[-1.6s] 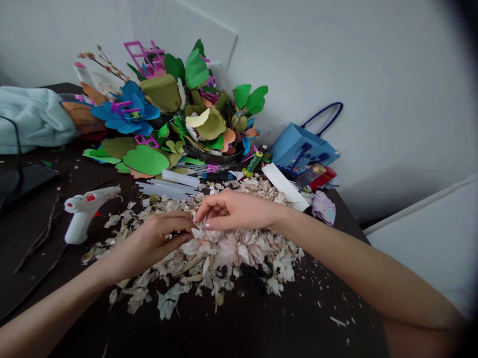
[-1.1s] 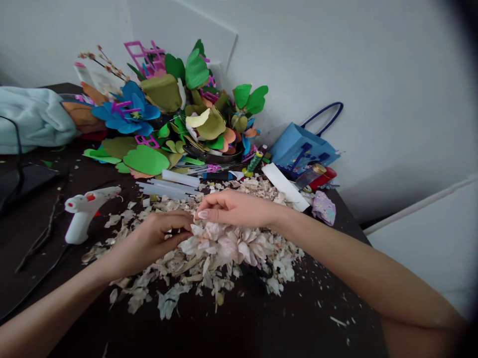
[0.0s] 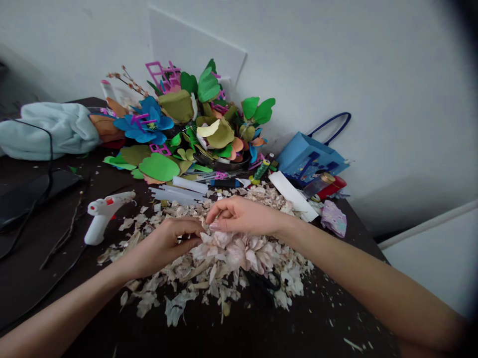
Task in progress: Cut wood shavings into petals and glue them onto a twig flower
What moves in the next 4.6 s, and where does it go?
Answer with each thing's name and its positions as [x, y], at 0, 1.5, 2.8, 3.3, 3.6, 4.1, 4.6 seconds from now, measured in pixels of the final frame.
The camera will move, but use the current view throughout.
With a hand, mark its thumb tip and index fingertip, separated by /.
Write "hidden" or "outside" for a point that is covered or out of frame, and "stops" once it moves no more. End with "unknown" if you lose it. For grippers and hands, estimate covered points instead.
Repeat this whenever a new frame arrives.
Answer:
twig with pale pink petal flowers: [228, 249] [229, 248] [226, 242] [226, 243] [225, 240] [232, 241] [225, 232]
left hand: [201, 236]/[207, 244] [202, 236]/[208, 243] [202, 237]/[207, 241] [202, 235]/[205, 242] [202, 235]/[203, 240] [202, 234]/[208, 238] [197, 238]/[211, 233]
right hand: [210, 230]/[208, 227] [208, 228]/[208, 229] [208, 217]/[214, 223] [215, 226]/[210, 226] [208, 218]/[213, 224] [214, 207]/[217, 218] [225, 252]/[224, 228]

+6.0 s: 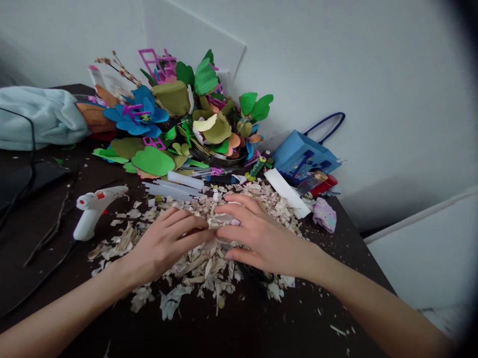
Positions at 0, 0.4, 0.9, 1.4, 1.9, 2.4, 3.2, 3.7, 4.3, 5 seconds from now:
twig with pale pink petal flowers: [217, 229] [218, 228] [218, 227] [224, 212] [224, 214] [224, 232] [222, 238] [221, 238] [221, 227] [217, 207]
left hand: [198, 237]/[213, 235] [196, 234]/[213, 235] [193, 230]/[212, 234] [193, 222]/[200, 222] [194, 223]/[199, 219] [196, 228]/[206, 231] [198, 231]/[208, 235] [198, 232]/[206, 237] [198, 231]/[205, 228] [203, 220]/[202, 214]
right hand: [226, 254]/[222, 241] [228, 252]/[229, 242] [229, 250]/[229, 241] [274, 220]/[266, 208] [253, 216]/[243, 209] [215, 226]/[216, 222] [212, 230]/[215, 235] [206, 234]/[211, 236] [215, 199]/[215, 199] [302, 212]/[294, 207]

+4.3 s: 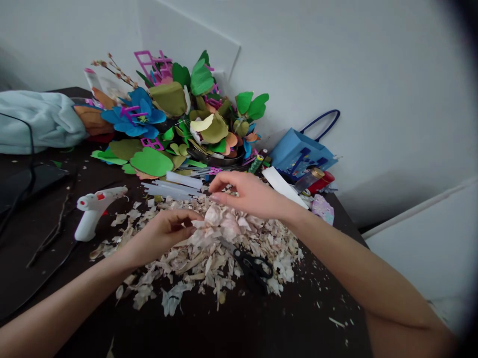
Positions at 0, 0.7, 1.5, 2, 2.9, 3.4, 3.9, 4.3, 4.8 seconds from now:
twig with pale pink petal flowers: [219, 224] [215, 205] [202, 188] [203, 186] [209, 183] [211, 190] [211, 193] [211, 194] [208, 190]
left hand: [197, 229]/[203, 225] [201, 217]/[201, 212] [193, 212]/[189, 206] [196, 214]/[190, 207] [196, 216]/[188, 212] [194, 216]/[189, 211] [198, 215]/[198, 206] [198, 217]/[194, 210] [196, 213]/[188, 207]
right hand: [212, 197]/[212, 197] [297, 206]/[288, 202] [252, 237]/[245, 239] [250, 241]/[243, 244] [246, 244]/[240, 248] stops

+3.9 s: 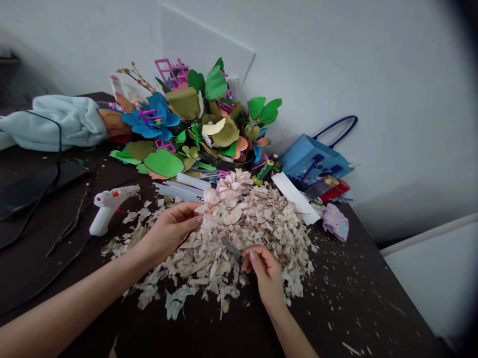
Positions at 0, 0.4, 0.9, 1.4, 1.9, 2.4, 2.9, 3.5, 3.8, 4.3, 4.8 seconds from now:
twig with pale pink petal flowers: [221, 196] [221, 197] [218, 193] [216, 190] [217, 191] [229, 207] [224, 222] [221, 223] [223, 222] stops
left hand: [207, 218]/[207, 209] [207, 220]/[203, 213] [205, 215]/[197, 209] [204, 213]/[200, 204] [204, 213]/[203, 204] [202, 219]/[215, 219] [203, 239]/[225, 231] [201, 231]/[218, 229] [201, 233]/[219, 231] [202, 230]/[218, 229] [201, 228]/[216, 226]
right hand: [252, 252]/[245, 256] [251, 251]/[244, 257] [251, 252]/[244, 257] [251, 252]/[243, 258] [251, 252]/[244, 259] [280, 238]/[269, 239] [229, 243]/[223, 232] [230, 231]/[229, 238] [236, 230]/[229, 233] [228, 228]/[227, 232] [230, 227]/[227, 232]

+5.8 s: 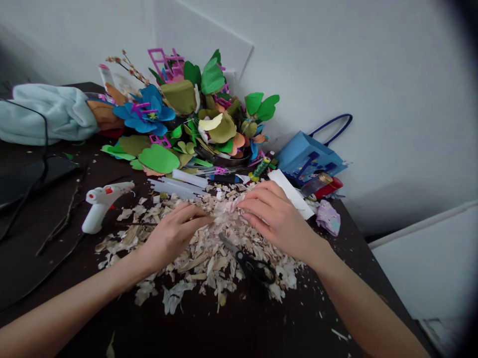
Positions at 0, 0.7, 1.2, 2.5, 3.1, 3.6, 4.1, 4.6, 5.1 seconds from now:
twig with pale pink petal flowers: [226, 215] [221, 203] [217, 198] [220, 208] [209, 183] [213, 183] [223, 188] [212, 178] [204, 176]
left hand: [195, 221]/[215, 223] [202, 215]/[204, 208] [198, 210]/[198, 201] [196, 222]/[208, 221] [193, 202]/[190, 198] [202, 201]/[197, 192] [210, 211]/[207, 199] [201, 199]/[195, 195] [200, 192]/[190, 188]
right hand: [246, 214]/[238, 213] [264, 216]/[253, 210] [258, 235]/[250, 232] [256, 243]/[249, 241] [255, 245]/[248, 243] [253, 249]/[247, 247] [248, 244]/[240, 244] [249, 246]/[241, 246] [248, 247]/[241, 248]

